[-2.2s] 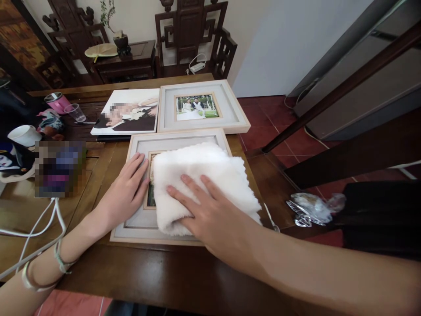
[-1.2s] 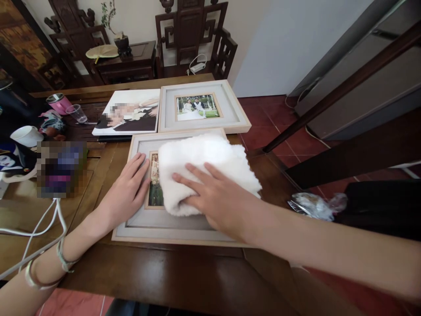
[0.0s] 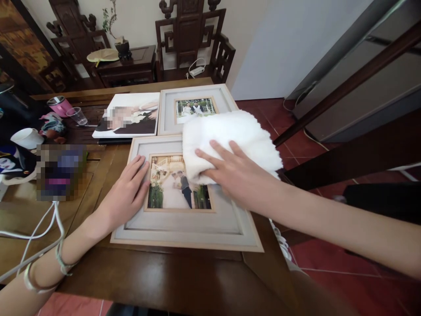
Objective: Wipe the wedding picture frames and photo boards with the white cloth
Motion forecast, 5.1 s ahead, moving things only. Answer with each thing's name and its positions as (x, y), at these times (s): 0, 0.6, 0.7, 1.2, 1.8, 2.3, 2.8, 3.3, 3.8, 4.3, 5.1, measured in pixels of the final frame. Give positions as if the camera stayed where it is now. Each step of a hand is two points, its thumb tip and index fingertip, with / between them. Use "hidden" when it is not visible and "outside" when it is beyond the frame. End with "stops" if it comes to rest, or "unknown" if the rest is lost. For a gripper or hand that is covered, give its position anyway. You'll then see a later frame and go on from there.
white fluffy cloth: (228, 148) (227, 216) (223, 186) (223, 159) (208, 163) (209, 203) (195, 151) (202, 217) (186, 150) (176, 176) (180, 199)
left hand: (150, 182)/(153, 163) (150, 183)/(152, 164) (150, 183)/(152, 164) (149, 182)/(152, 163) (147, 181)/(150, 164) (148, 181)/(151, 163) (148, 181)/(151, 163) (149, 181)/(151, 163) (147, 178)/(147, 154) stops
right hand: (225, 180)/(205, 176) (206, 252)/(197, 247) (212, 219)/(196, 214) (219, 192)/(193, 181) (209, 191)/(182, 185) (194, 244)/(177, 232) (197, 182)/(173, 178) (180, 253)/(173, 252) (180, 177)/(163, 173) (169, 212)/(153, 208) (177, 246)/(161, 236)

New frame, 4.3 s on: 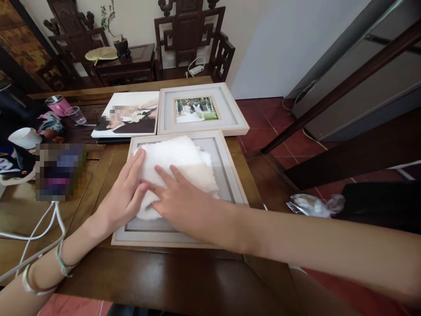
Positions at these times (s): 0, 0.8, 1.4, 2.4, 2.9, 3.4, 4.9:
white fluffy cloth: (176, 176) (180, 199) (208, 185) (226, 136) hidden hidden (242, 190)
left hand: (147, 183)/(146, 151) (148, 180)/(146, 155) (146, 180)/(153, 165) stops
right hand: (169, 212)/(153, 208) (178, 246)/(162, 236) (201, 225)/(181, 215) (228, 155)/(209, 166) unknown

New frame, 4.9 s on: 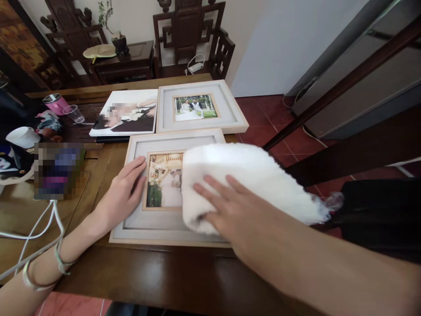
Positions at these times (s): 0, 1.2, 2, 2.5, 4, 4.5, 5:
white fluffy cloth: (240, 188) (227, 215) (235, 213) (210, 204) (270, 191) (177, 141) (238, 137)
right hand: (221, 226)/(202, 216) (216, 264)/(192, 249) (199, 243)/(192, 250) (202, 244)/(185, 241) (234, 224)/(221, 229) (179, 167)/(163, 161) (235, 157)/(222, 167)

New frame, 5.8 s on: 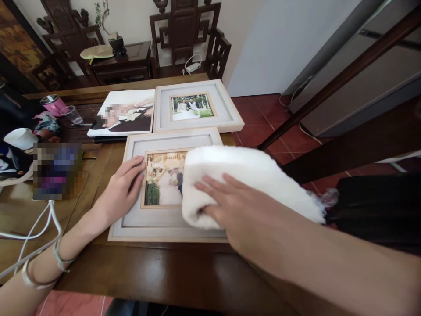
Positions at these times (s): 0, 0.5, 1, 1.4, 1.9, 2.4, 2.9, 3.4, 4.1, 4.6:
white fluffy cloth: (242, 187) (229, 150) (230, 208) (205, 125) (218, 223) (196, 143) (203, 224) (194, 168) (193, 225) (181, 144)
right hand: (220, 221)/(201, 212) (215, 177)/(201, 171) (199, 242)/(189, 228) (210, 152)/(180, 149) (184, 256)/(181, 257) (192, 173)/(175, 166) (169, 261)/(170, 261) (183, 197)/(167, 191) (162, 262)/(162, 268) (171, 170)/(162, 169)

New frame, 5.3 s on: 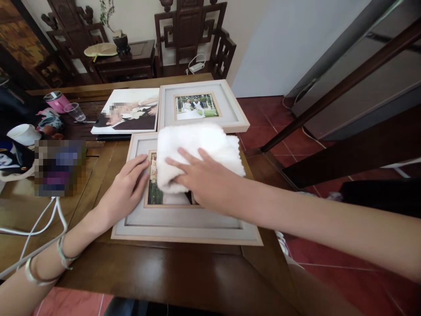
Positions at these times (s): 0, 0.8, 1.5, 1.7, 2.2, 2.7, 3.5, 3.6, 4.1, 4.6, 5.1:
white fluffy cloth: (198, 158) (183, 200) (171, 143) (181, 144) (223, 142) (178, 147) (228, 179) (222, 155) (239, 161) (226, 177) (219, 169)
left hand: (149, 176)/(154, 163) (145, 173)/(146, 149) (146, 173)/(147, 149) (149, 175)/(147, 152) (153, 178)/(152, 159) (153, 177)/(157, 164) (153, 178)/(153, 160) stops
right hand: (198, 187)/(172, 184) (191, 244)/(170, 246) (164, 168)/(154, 167) (175, 168)/(162, 169) (220, 162)/(199, 164) (183, 168)/(163, 169) (238, 205)/(206, 205) (240, 178)/(205, 174) (225, 191)/(210, 185) (218, 211)/(190, 196) (213, 205)/(185, 189)

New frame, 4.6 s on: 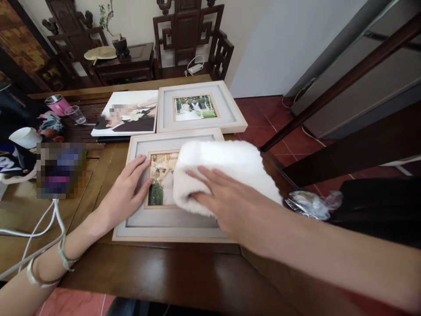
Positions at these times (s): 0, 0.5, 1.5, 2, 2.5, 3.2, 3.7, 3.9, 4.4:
white fluffy cloth: (224, 177) (218, 169) (209, 153) (212, 200) (206, 150) (209, 198) (206, 147) (203, 165) (201, 206)
right hand: (217, 211)/(189, 196) (211, 205)/(184, 189) (202, 184)/(181, 173) (208, 244)/(176, 226) (200, 179)/(180, 172) (197, 232)/(178, 226) (205, 173)/(182, 168) (199, 197)/(176, 187) (179, 240)/(169, 236)

